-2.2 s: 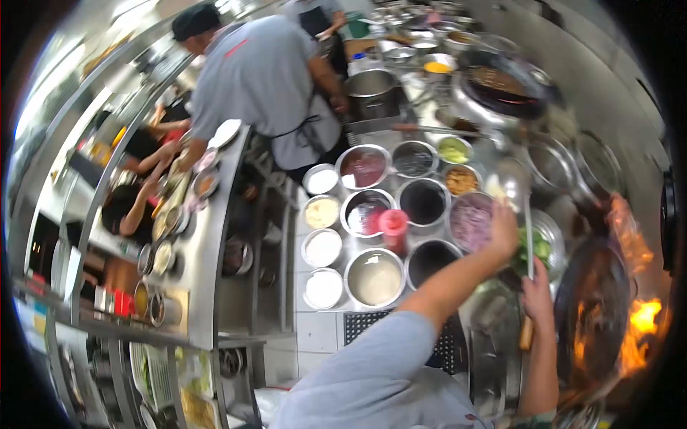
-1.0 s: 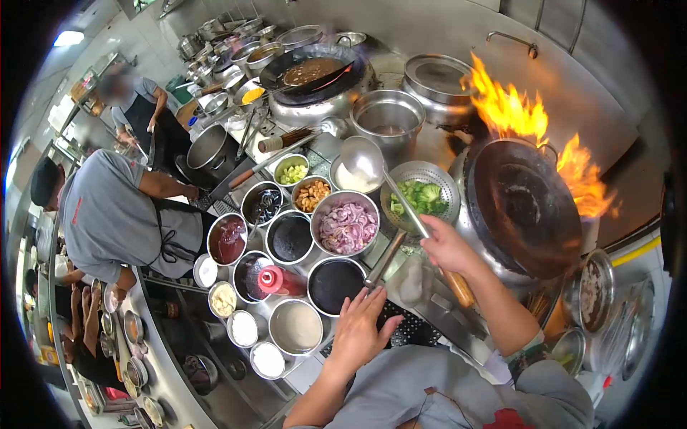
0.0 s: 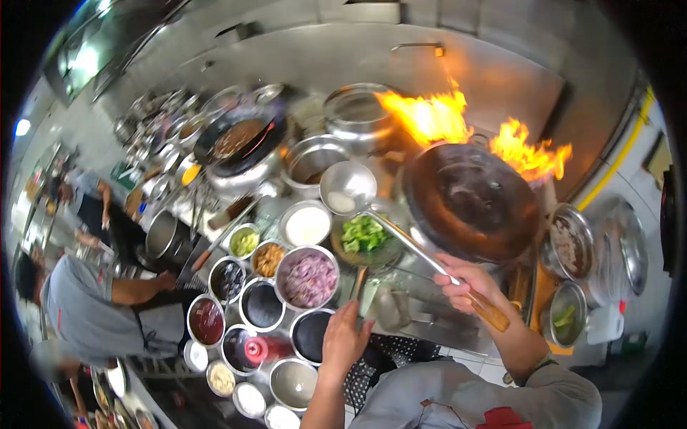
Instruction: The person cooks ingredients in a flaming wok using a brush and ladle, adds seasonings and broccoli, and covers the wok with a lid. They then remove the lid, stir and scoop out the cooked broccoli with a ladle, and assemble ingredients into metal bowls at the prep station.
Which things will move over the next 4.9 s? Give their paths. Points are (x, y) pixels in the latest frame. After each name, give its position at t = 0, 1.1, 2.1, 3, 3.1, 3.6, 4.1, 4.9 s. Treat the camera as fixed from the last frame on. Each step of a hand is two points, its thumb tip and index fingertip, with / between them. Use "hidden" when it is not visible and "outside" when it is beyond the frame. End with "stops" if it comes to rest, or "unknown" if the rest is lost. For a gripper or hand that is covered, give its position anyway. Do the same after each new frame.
metal ladle with wooden handle: (404, 238) (528, 223) (559, 209) (590, 275) (591, 265) (529, 237) (545, 247) (548, 250)
perforated metal strainer with handle: (367, 239) (379, 239) (453, 160) (370, 227) stops
broccoli florets: (365, 234) (369, 238) (476, 199) (476, 199) (476, 199) (468, 211) (473, 207) (467, 185)
large black wok: (472, 202) (472, 202) (472, 202) (472, 202) (472, 202) (472, 202) (478, 212) (476, 218)
folded grey-white cloth: (391, 308) (391, 308) (391, 308) (391, 308) (393, 305) (449, 278) (480, 278) (466, 304)
left hand: (371, 323)/(356, 305) (402, 333)/(398, 322) (447, 230)/(443, 194) (384, 309)/(369, 293) (391, 315)/(376, 303) (447, 262)/(454, 265) (487, 268)/(493, 271) (478, 288)/(480, 283)
right hand: (450, 271)/(432, 257) (537, 258)/(536, 239) (572, 265)/(568, 243) (587, 315)/(590, 293) (588, 308)/(593, 282) (548, 270)/(542, 246) (570, 279)/(562, 258) (564, 286)/(563, 259)

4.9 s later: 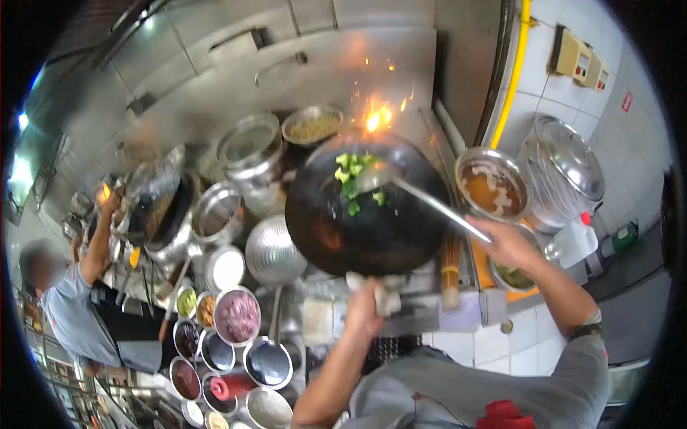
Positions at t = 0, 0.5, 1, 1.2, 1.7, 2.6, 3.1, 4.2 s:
metal ladle with wooden handle: (442, 209) (262, 264) (258, 269) (333, 216) (441, 214) (420, 207) (462, 203) (260, 405)
broccoli florets: (355, 177) (361, 188) (361, 188) (361, 188) (357, 198) (369, 176) (396, 169) (204, 309)
large black wok: (367, 206) (358, 192) (356, 193) (362, 186) (369, 200) (381, 194) (354, 181) (355, 194)
folded grey-white cloth: (376, 294) (369, 242) (375, 245) (371, 254) (381, 264) (388, 270) (385, 275) outside
left hand: (376, 276)/(380, 270) (374, 238)/(382, 240) (376, 242)/(381, 243) (367, 237)/(380, 237) (379, 250)/(389, 248) (392, 264)/(395, 261) (388, 267)/(378, 256) outside/(321, 422)
right hand: (479, 238)/(465, 212) (292, 283)/(279, 262) (287, 281)/(279, 270) (381, 246)/(367, 226) (489, 234)/(467, 215) (439, 214)/(434, 218) (479, 218)/(477, 219) (304, 412)/(281, 395)

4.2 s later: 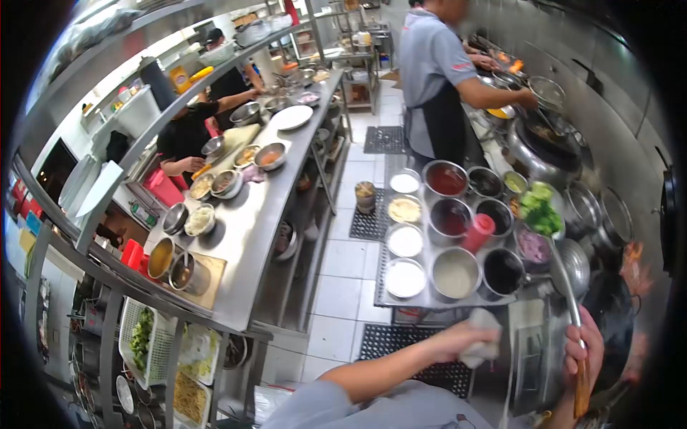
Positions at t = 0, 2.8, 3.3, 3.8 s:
metal ladle with wooden handle: (566, 287) (316, 126) (401, 233) hidden
folded grey-white cloth: (482, 336) (154, 286) (160, 287) hidden
left hand: (493, 334)/(496, 335) (161, 292)/(147, 286) (160, 281)/(146, 285) unknown
right hand: (585, 326)/(578, 305) (325, 135)/(323, 136) (426, 288)/(420, 264) unknown

